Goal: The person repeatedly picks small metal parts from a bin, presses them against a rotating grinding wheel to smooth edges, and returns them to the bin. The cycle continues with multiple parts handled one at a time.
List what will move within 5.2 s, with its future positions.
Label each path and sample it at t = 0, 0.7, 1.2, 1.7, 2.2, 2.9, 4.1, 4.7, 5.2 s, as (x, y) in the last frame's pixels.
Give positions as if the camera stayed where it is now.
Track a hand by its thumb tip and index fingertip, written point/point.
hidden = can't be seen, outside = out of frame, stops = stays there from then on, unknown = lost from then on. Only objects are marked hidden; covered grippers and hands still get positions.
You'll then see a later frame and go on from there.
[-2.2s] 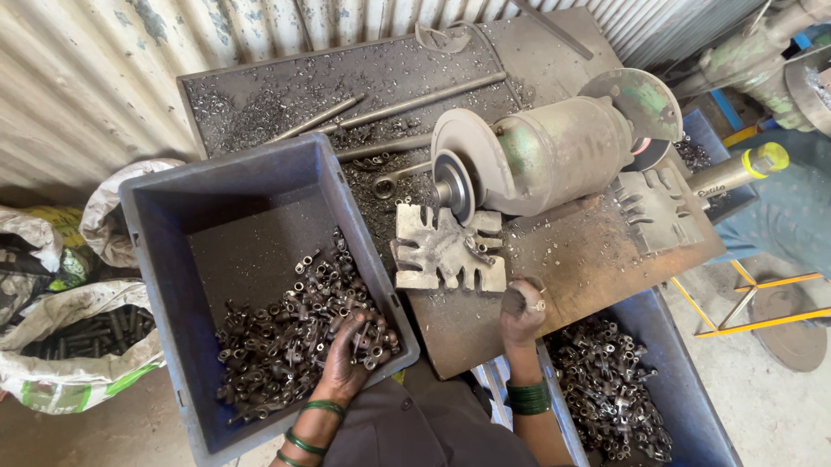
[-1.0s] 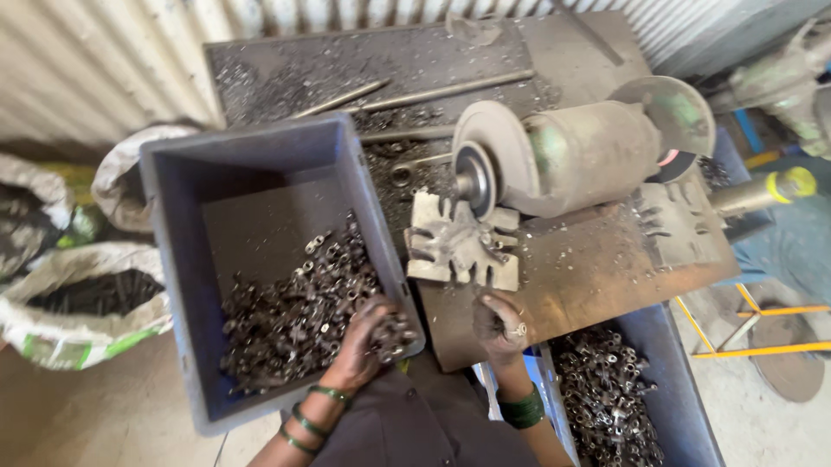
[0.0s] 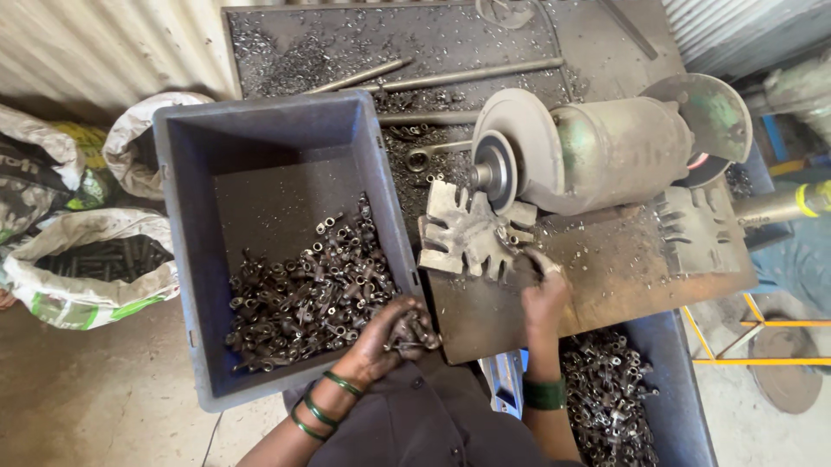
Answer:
handful of small metal parts: (413, 332) (433, 337) (397, 313) (385, 312) (390, 316) (387, 308) (388, 307) (397, 329) (404, 337)
small metal rocker arm: (512, 246) (504, 245) (505, 239) (505, 221) (504, 221) (499, 227) hidden hidden hidden
left hand: (409, 303)/(418, 308) (428, 341)/(427, 312) (413, 324)/(414, 298) (393, 321)/(392, 293) (396, 324)/(397, 300) (392, 315)/(390, 292) (401, 316)/(389, 299) (426, 324)/(423, 310) (424, 336)/(421, 321)
right hand: (521, 261)/(529, 246) (504, 257)/(517, 246) (498, 249)/(510, 244) (508, 232)/(517, 224) (507, 227)/(514, 223) (504, 239)/(510, 236) (457, 291)/(463, 284) (433, 307)/(445, 305) (432, 309)/(432, 303)

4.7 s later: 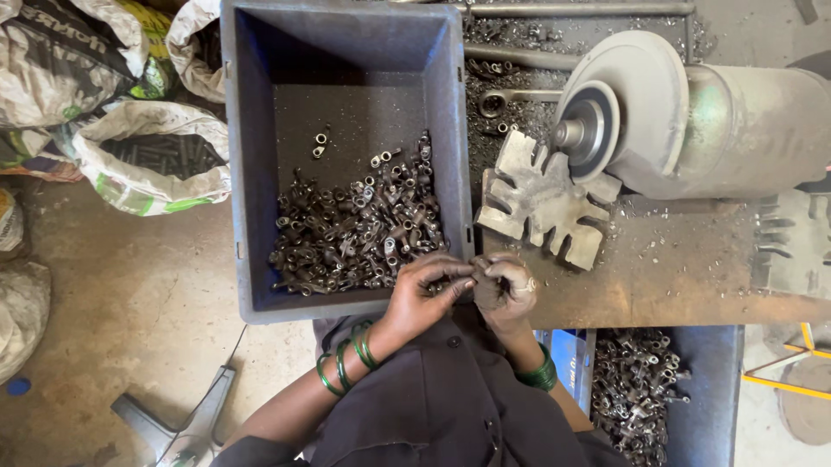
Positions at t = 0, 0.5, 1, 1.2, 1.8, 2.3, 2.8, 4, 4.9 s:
handful of small metal parts: (439, 283) (445, 293) (441, 288) (446, 290) (426, 243) (432, 193) hidden (407, 136) (403, 241)
small metal rocker arm: (470, 269) (471, 272) (476, 271) (478, 270) (442, 272) (466, 233) (565, 211) (575, 191) (562, 198)
left hand: (471, 285)/(470, 269) (465, 296)/(465, 280) (468, 290)/(471, 269) (474, 297)/(474, 275) (427, 228)/(433, 211) (449, 205)/(452, 189) (426, 167)/(419, 128) (410, 112)/(404, 119) (410, 223)/(400, 215)
right hand: (480, 268)/(493, 269) (478, 270)/(479, 264) (474, 277)/(491, 274) (487, 271)/(499, 269) (454, 269)/(461, 261) (474, 254)/(480, 232) (558, 229)/(571, 223) (573, 201)/(588, 196) (559, 206)/(565, 207)

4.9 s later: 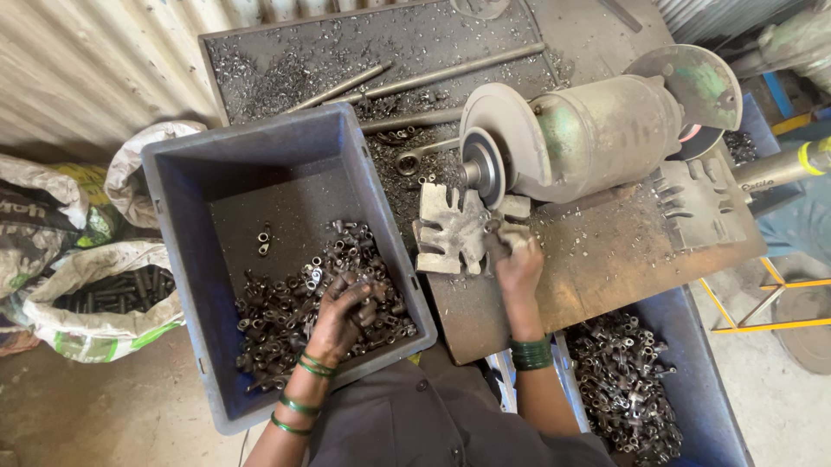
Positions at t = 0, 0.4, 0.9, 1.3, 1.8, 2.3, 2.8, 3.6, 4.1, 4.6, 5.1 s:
handful of small metal parts: (362, 306) (379, 318) (383, 320) (384, 329) (285, 230) hidden hidden (356, 289) (377, 304) (382, 307) (384, 303)
small metal rocker arm: hidden hidden (401, 300) (409, 307) (494, 237) (489, 235) (506, 223) (495, 215) (496, 219) hidden hidden
small metal rocker arm: hidden hidden hidden hidden hidden hidden hidden hidden hidden (404, 295) (423, 293)
left hand: (363, 287)/(353, 284) (381, 304)/(370, 298) (377, 302)/(370, 295) (386, 323)/(376, 315) (307, 224)/(299, 210) (333, 235)/(305, 225) (327, 229)/(318, 229) (358, 269)/(363, 247) (382, 292)/(380, 272) (391, 304)/(390, 284) (400, 303)/(398, 287)
right hand: (492, 232)/(498, 231) (495, 228)/(507, 225) (612, 300)/(594, 274) (425, 311)/(423, 282) (489, 241)/(498, 215) (489, 253)/(503, 243) (505, 230)/(515, 224) (496, 224)/(507, 218) (495, 230)/(507, 226) (546, 269)/(552, 252) (437, 299)/(435, 288)

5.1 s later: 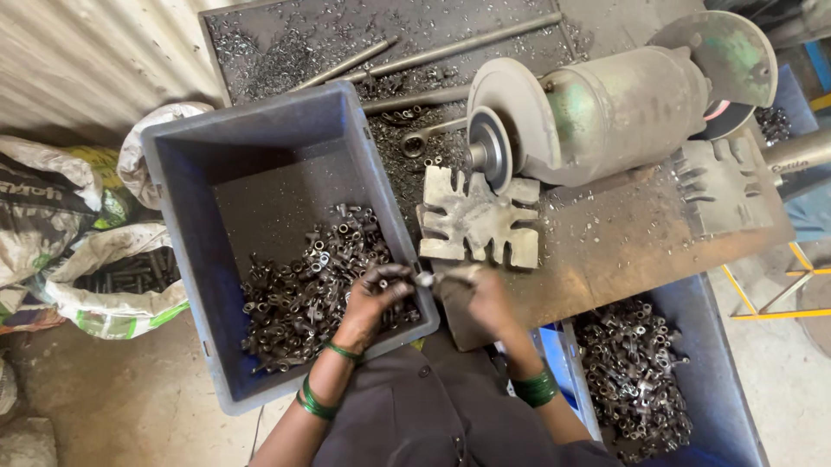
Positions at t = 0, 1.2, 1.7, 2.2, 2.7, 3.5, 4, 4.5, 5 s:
handful of small metal parts: (388, 288) (383, 282) (388, 287) (388, 289) (426, 292) (412, 305) (425, 325) (416, 321) (415, 322)
small metal rocker arm: (427, 279) (504, 199) (503, 201) (542, 244) hidden hidden hidden hidden hidden
left hand: (405, 288)/(403, 272) (378, 275)/(371, 249) (389, 281)/(388, 257) (400, 294)/(398, 276) (447, 301)/(446, 290) (440, 302)/(435, 292) (445, 321)/(444, 305) (440, 313)/(437, 292) (435, 314)/(432, 301)
right hand: (441, 284)/(440, 274) (508, 210)/(512, 203) (501, 214)/(514, 208) (557, 254)/(559, 240) (513, 297)/(515, 285) (455, 286)/(466, 281) (453, 291)/(451, 282) (446, 295)/(458, 290) (445, 295)/(441, 285)

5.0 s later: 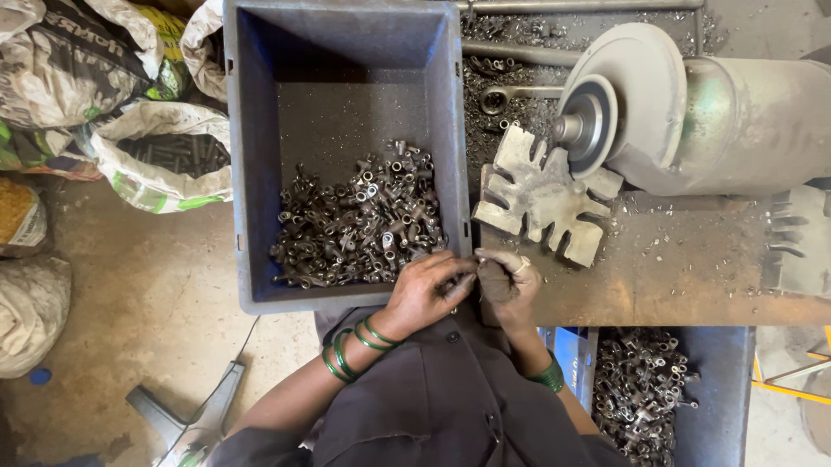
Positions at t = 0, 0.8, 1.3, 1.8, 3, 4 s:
handful of small metal parts: (447, 283) (434, 271) (444, 226) (414, 166) hidden hidden
small metal rocker arm: (475, 262) (458, 270) (485, 243) (571, 201) (577, 186) hidden
left hand: (470, 281)/(471, 268) (457, 285)/(455, 262) (471, 236)/(462, 224) (425, 179)/(408, 150) (426, 186)/(408, 154) (440, 181)/(435, 142)
right hand: (483, 265)/(482, 254) (473, 282)/(475, 265) (492, 257)/(499, 234) (564, 219)/(579, 215) (578, 196)/(593, 193) (741, 316)/(746, 293)

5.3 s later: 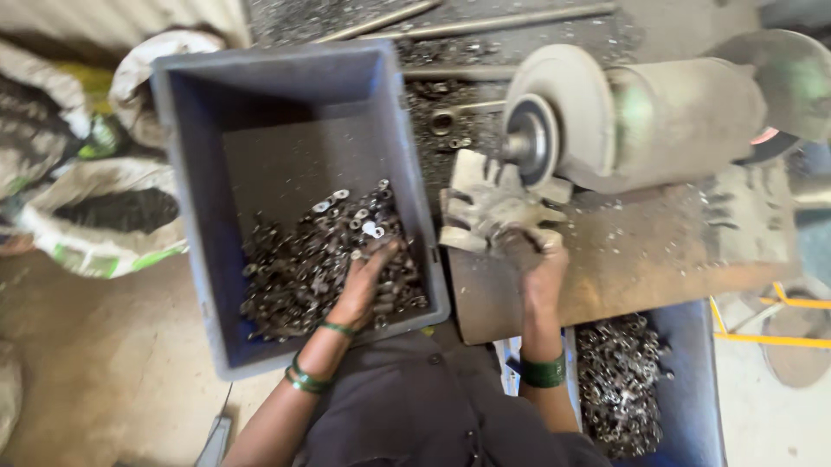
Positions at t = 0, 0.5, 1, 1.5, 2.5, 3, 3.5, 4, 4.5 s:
handful of small metal parts: (390, 270) (389, 291) (387, 289) (388, 289) (388, 286) (376, 278) (380, 273) (381, 273) (392, 281)
small metal rocker arm: (506, 233) (532, 209) (529, 193) (526, 193) hidden hidden hidden hidden hidden
small metal rocker arm: hidden hidden hidden hidden hidden (406, 270) (417, 267) (420, 267) (523, 216)
left hand: (392, 244)/(402, 244) (379, 252)/(400, 259) (381, 259)/(390, 246) (377, 262)/(393, 253) (388, 263)/(392, 253) (408, 281)/(406, 266) (414, 277)/(412, 264) (414, 278)/(407, 271) (382, 250)/(398, 256)
right hand: (506, 238)/(510, 227) (523, 224)/(535, 217) (529, 207)/(541, 201) (524, 206)/(539, 204) (422, 278)/(427, 271) (433, 281)/(440, 262) (432, 285)/(432, 269) (427, 286)/(430, 272) (522, 234)/(524, 227)

